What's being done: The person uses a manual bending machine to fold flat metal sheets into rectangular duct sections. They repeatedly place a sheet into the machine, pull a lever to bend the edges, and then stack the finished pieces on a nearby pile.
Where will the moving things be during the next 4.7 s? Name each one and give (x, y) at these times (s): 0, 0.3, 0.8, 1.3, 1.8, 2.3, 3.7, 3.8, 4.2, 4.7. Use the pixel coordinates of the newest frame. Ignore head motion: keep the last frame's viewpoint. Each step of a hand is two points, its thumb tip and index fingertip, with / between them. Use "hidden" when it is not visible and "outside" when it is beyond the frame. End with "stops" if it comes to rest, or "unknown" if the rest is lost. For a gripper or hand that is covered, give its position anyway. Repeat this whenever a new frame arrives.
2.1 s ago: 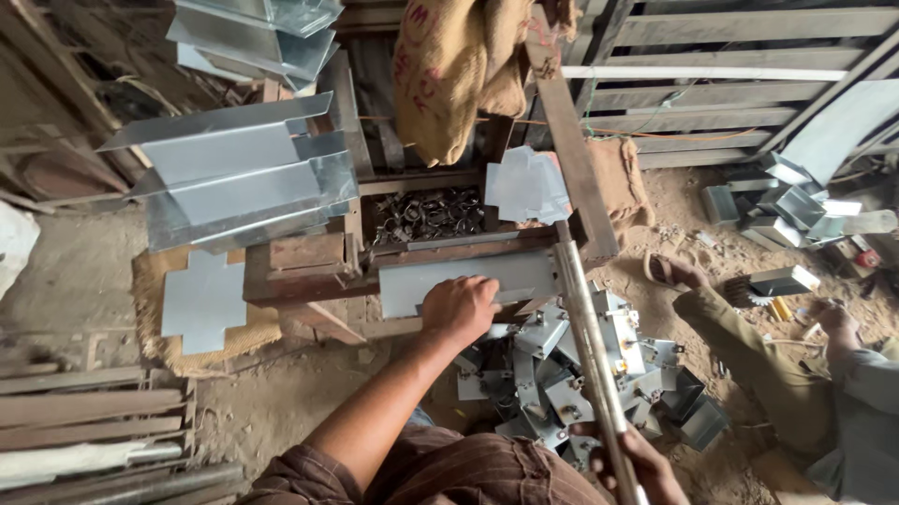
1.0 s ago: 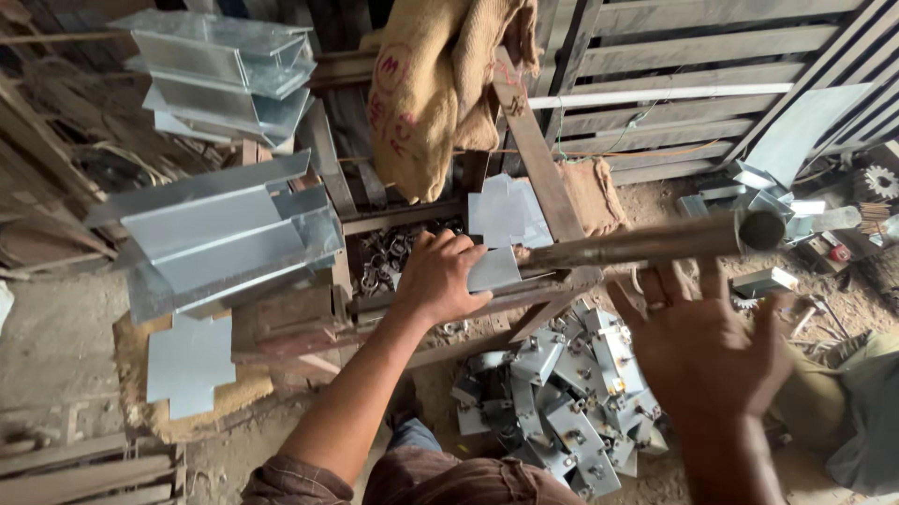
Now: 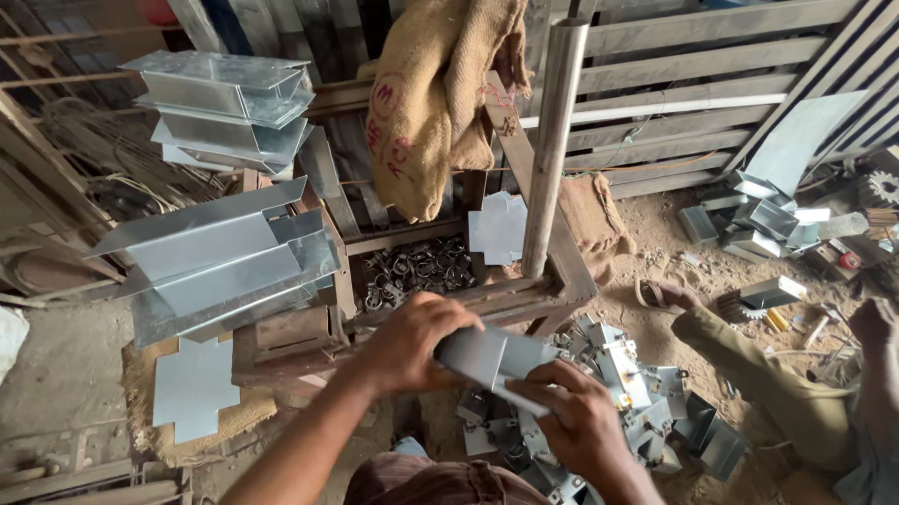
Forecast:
notched galvanized metal sheet: (501, 365) (471, 337) (460, 335) (496, 350) (485, 358) (484, 303) (462, 289) (452, 282) (456, 302) (455, 343)
steel pipe lever of the bending machine: (552, 147) (552, 147) (552, 147) (552, 147) (552, 147) (552, 147) (552, 147) (552, 147) (635, 272) (585, 416)
left hand: (472, 376)/(474, 329) (434, 355)/(422, 311) (447, 392)/(457, 393) (434, 418)/(453, 411) (417, 367)/(409, 342) (446, 323)/(451, 269) (432, 280)/(448, 249) (441, 287)/(447, 239) (466, 329)/(466, 279) (463, 356)/(470, 345)
right hand: (531, 400)/(511, 388) (488, 394)/(463, 373) (479, 429)/(470, 416) (588, 391)/(531, 341) (498, 343)/(479, 341) (466, 291)/(441, 303) (393, 334)/(418, 273) (401, 341)/(431, 272) (722, 300)/(636, 253) (660, 453)/(587, 432)

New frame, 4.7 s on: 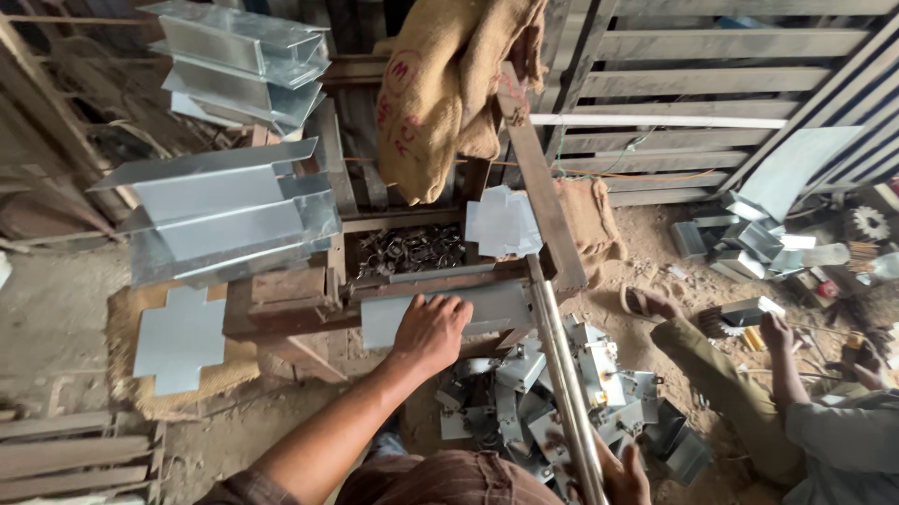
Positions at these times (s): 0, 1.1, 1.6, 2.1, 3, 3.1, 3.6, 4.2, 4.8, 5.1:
notched galvanized metal sheet: (447, 310) (443, 275) (467, 270) (469, 285) (468, 349) (443, 357) (277, 226) (256, 165) stops
steel pipe lever of the bending machine: (566, 386) (628, 250) (579, 145) stops
left hand: (454, 323)/(461, 314) (485, 292)/(462, 245) (489, 286)/(471, 234) (480, 307)/(473, 240) (362, 370)/(305, 345) (327, 388)/(306, 384) (111, 251)/(113, 237) (160, 150)/(163, 144) (178, 157)/(187, 159) (177, 154)/(185, 157)
right hand: (633, 424)/(566, 404) (791, 262)/(651, 240) (517, 278)/(579, 242) (519, 293)/(527, 281) (547, 338)/(539, 334) (527, 333)/(516, 341) (384, 201)/(410, 186) (302, 123)/(332, 126) (275, 119)/(307, 122) (273, 127)/(304, 125)

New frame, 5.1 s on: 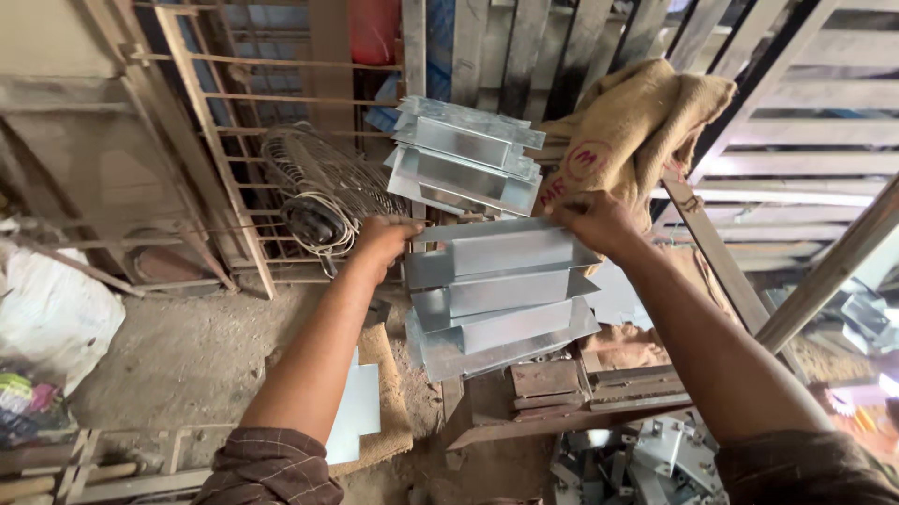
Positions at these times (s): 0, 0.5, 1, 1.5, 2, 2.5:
left hand: (419, 227)/(420, 229) (404, 219)/(409, 233) (411, 222)/(404, 228) (419, 218)/(417, 238) (432, 236)/(422, 244) (438, 252)/(422, 240)
right hand: (545, 215)/(555, 210) (572, 236)/(575, 208) (589, 253)/(599, 212) (578, 203)/(580, 196) (585, 209)/(577, 209) (578, 222)/(578, 218)

